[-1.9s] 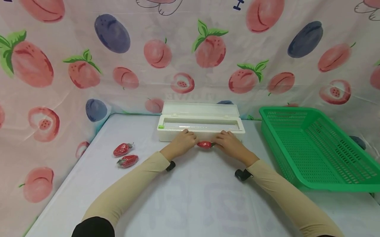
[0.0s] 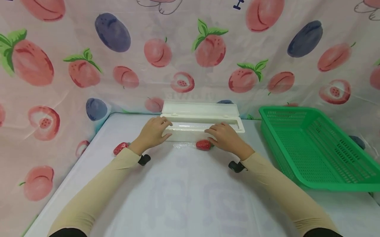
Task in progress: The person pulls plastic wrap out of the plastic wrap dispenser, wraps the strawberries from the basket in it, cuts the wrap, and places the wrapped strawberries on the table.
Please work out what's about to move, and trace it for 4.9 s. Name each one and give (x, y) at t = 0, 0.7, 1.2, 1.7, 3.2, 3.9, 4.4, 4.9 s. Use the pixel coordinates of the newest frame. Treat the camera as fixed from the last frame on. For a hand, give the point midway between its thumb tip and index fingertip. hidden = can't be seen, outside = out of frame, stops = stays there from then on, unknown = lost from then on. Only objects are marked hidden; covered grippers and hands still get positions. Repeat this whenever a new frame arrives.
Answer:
right hand: (207, 136) (169, 131) (164, 133) (165, 130) (175, 126) (179, 128) (188, 127) (193, 126)

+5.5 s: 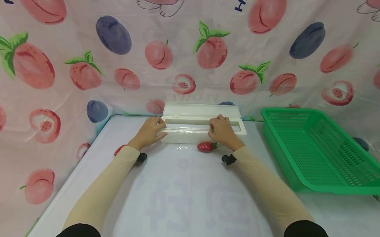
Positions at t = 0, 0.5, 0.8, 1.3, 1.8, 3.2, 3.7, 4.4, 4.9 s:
red strawberry: (206, 147) (206, 147) (206, 147) (206, 147) (206, 147) (208, 152) (207, 167) stops
sheet of clear plastic wrap: (201, 142) (201, 142) (201, 142) (201, 142) (201, 142) (208, 146) (205, 158) (208, 165) (209, 162)
left hand: (168, 132) (168, 132) (168, 132) (167, 132) (172, 127) (202, 150) (201, 165) (202, 169) (204, 165)
right hand: (213, 130) (231, 130) (237, 130) (243, 130) (233, 128) (214, 151) (213, 167) (213, 169) (212, 165)

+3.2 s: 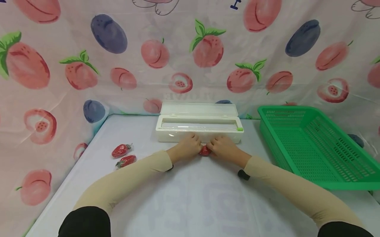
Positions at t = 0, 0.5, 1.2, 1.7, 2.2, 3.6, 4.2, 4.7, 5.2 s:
red strawberry: (205, 151) (205, 165) (205, 168) (206, 165) (205, 163) (204, 160) stops
sheet of clear plastic wrap: (203, 145) (201, 156) (204, 163) (204, 160) stops
left hand: (200, 148) (198, 164) (200, 168) (201, 164) (201, 162) (199, 160) (199, 162) (197, 160) (197, 159)
right hand: (211, 150) (211, 166) (211, 168) (210, 164) (209, 164) (208, 158) (208, 161) (208, 160) (208, 158)

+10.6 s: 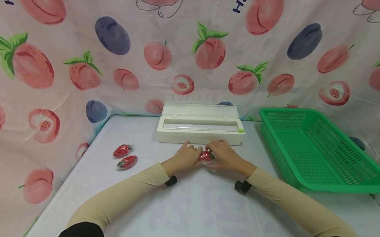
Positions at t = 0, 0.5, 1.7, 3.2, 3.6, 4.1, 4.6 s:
red strawberry: (205, 156) (206, 156) (205, 151) (168, 153) (156, 152) (147, 150) (148, 152)
sheet of clear plastic wrap: (205, 157) (206, 156) (205, 151) (168, 153) (156, 152) (147, 150) (149, 152)
left hand: (202, 157) (202, 157) (198, 151) (164, 153) (154, 152) (144, 151) (144, 152)
right hand: (207, 158) (208, 157) (214, 153) (174, 153) (163, 151) (154, 149) (161, 148)

